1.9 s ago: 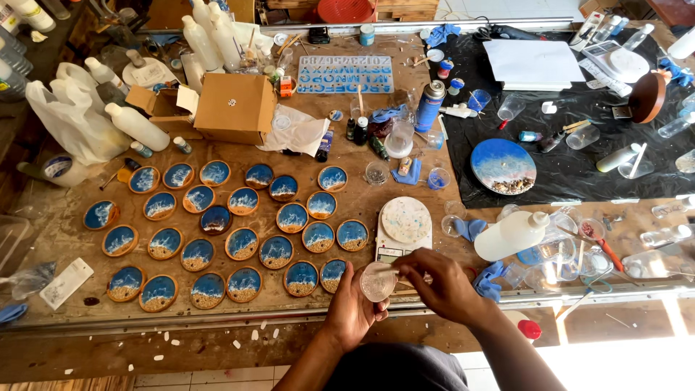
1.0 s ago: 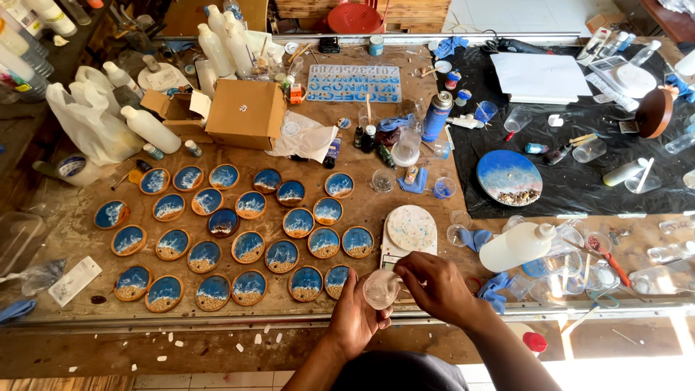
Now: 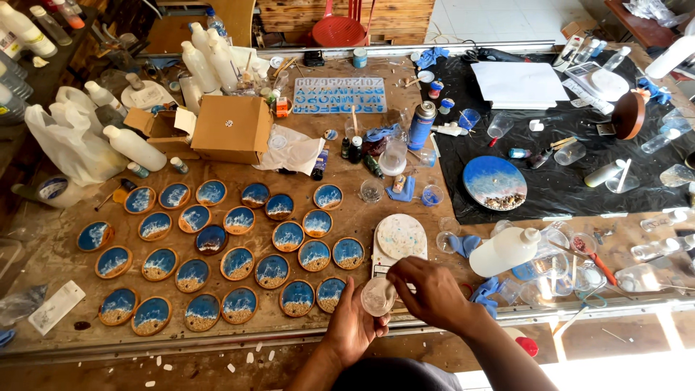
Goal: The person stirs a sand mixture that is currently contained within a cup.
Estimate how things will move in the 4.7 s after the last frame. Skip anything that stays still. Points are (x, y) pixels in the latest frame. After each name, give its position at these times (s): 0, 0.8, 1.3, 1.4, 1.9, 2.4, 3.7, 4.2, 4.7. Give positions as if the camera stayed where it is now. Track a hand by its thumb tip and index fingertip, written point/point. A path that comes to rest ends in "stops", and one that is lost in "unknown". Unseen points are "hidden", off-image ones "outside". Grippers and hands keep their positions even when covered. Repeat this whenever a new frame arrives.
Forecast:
small clear plastic mixing cup: (378, 296) (378, 303) (378, 303) (381, 299) (382, 301) (383, 305) (363, 307) (329, 313) (336, 324)
wooden stirring stick: (390, 289) (385, 305) (383, 307) (385, 286) (388, 292) (390, 309) (360, 304) (331, 322) (323, 322)
left hand: (351, 275)/(383, 284) (353, 278)/(384, 290) (353, 279)/(386, 289) (354, 279)/(386, 291) (356, 277)/(388, 290) (359, 279)/(390, 293) (337, 286)/(370, 298) (310, 290)/(342, 296) (320, 299)/(350, 312)
right hand: (392, 282)/(389, 285) (391, 301)/(385, 301) (388, 302)/(385, 304) (396, 291)/(388, 293) (394, 291)/(388, 293) (394, 296)/(388, 299) (361, 305)/(363, 308) (337, 318)/(336, 319) (323, 322)/(323, 324)

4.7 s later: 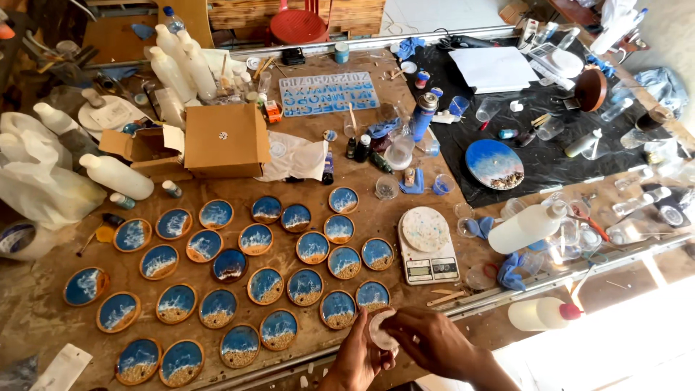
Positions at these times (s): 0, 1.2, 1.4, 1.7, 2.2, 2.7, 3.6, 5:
small clear plastic mixing cup: (383, 329) (415, 305) (428, 302) (440, 300) (430, 297) (435, 299) (441, 290) (448, 279)
wooden stirring stick: (389, 331) (434, 314) (453, 287) (462, 285) (463, 304) (461, 285) (478, 281) (487, 262)
left hand: (362, 307)/(393, 314) (405, 286)/(425, 299) (418, 281)/(432, 291) (423, 279)/(445, 292) (411, 282)/(438, 284) (410, 282)/(437, 285) (416, 276)/(443, 274) (413, 268)/(455, 265)
right hand: (389, 332)/(388, 333) (442, 307)/(434, 311) (455, 288)/(455, 291) (468, 284)/(463, 286) (467, 295)/(462, 300) (467, 284)/(462, 285) (483, 281)/(473, 283) (492, 262)/(486, 266)

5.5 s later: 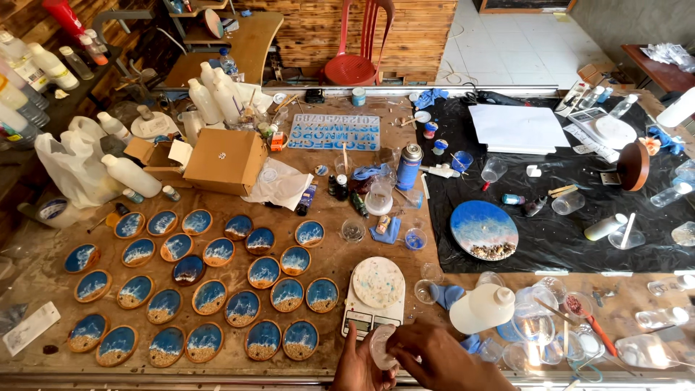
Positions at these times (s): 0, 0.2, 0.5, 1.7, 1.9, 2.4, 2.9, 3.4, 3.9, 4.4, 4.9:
wooden stirring stick: (391, 356) (398, 328) (387, 328) (395, 358) (408, 338) (397, 360) (401, 336) (390, 357) (397, 333) (377, 346) (389, 335)
left hand: (352, 321)/(393, 327) (352, 318)/(394, 323) (355, 318)/(394, 328) (364, 321)/(400, 330) (367, 320)/(402, 330) (371, 320)/(407, 330) (369, 321)/(401, 333) (362, 319)/(399, 329) (357, 315)/(391, 324) (353, 315)/(384, 319) (356, 314)/(388, 327)
right hand: (395, 344)/(393, 350) (398, 328)/(399, 336) (391, 331)/(390, 335) (398, 349)/(397, 354) (409, 337)/(406, 341) (403, 352)/(400, 357) (405, 335)/(403, 337) (393, 347)/(393, 353) (397, 331)/(395, 333) (379, 341)/(381, 342) (387, 330)/(392, 336)

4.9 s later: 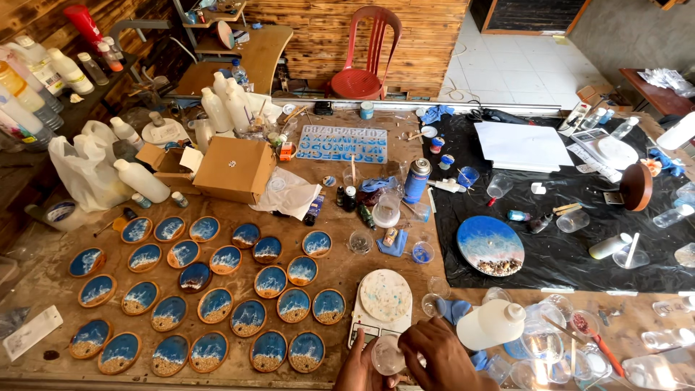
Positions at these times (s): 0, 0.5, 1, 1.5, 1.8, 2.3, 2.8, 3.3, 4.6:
wooden stirring stick: (399, 351) (391, 353) (395, 366) (398, 349) (396, 345) (402, 360) (394, 369) (396, 348) (389, 368)
right hand: (397, 346)/(402, 352) (392, 357)/(393, 360) (397, 351)/(398, 356) (401, 350)/(398, 351) (403, 350)/(401, 351) (403, 352)/(403, 358) (398, 365)/(394, 363) (401, 354)/(399, 355) (396, 367)/(393, 370)

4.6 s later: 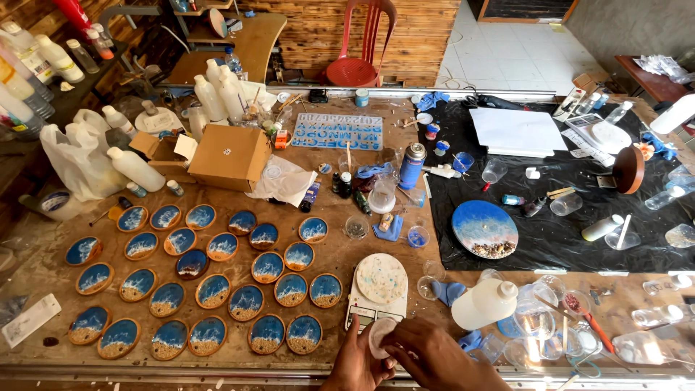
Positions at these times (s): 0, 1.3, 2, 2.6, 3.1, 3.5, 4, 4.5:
small clear plastic mixing cup: (382, 338) (386, 334) (385, 335) (382, 337) (372, 350) (356, 365) (303, 355) (201, 363)
wooden stirring stick: (387, 344) (392, 321) (398, 337) (395, 330) (378, 358) (356, 347) (297, 360) (167, 374)
left hand: (357, 314)/(393, 326) (356, 309)/(392, 322) (356, 309)/(391, 322) (355, 316)/(391, 327) (360, 335)/(380, 339) (341, 348)/(361, 347) (288, 341)/(309, 340) (192, 348)/(214, 353)
right hand: (393, 343)/(390, 347) (398, 324)/(397, 325) (394, 327)/(396, 335) (399, 325)/(397, 332) (381, 347)/(379, 354) (360, 344)/(359, 347) (304, 349)/(296, 352) (170, 367)/(179, 372)

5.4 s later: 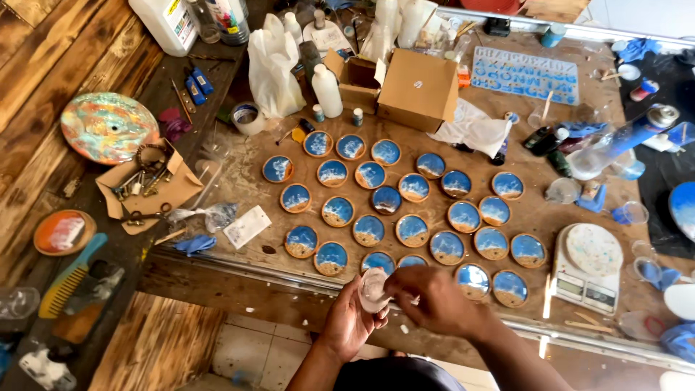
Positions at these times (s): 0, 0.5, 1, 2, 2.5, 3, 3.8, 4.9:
small clear plastic mixing cup: (374, 290) (323, 266) (310, 244) (301, 236) (302, 237) (304, 237) (308, 247) (308, 245)
wooden stirring stick: (386, 298) (309, 246) (303, 219) (292, 211) (290, 212) (294, 226) stops
left hand: (361, 277)/(379, 277) (314, 249)/(332, 253) (298, 230)/(320, 231) (291, 220)/(313, 219) (289, 222)/(313, 221) (292, 224)/(314, 226) (296, 231)/(319, 235) (296, 229)/(316, 236)
right hand: (389, 287)/(383, 293) (318, 246)/(316, 246) (306, 223)/(306, 224) (299, 213)/(299, 213) (295, 216)/(295, 217) (298, 220)/(298, 224) (297, 224)/(296, 222) (297, 231)/(295, 231)

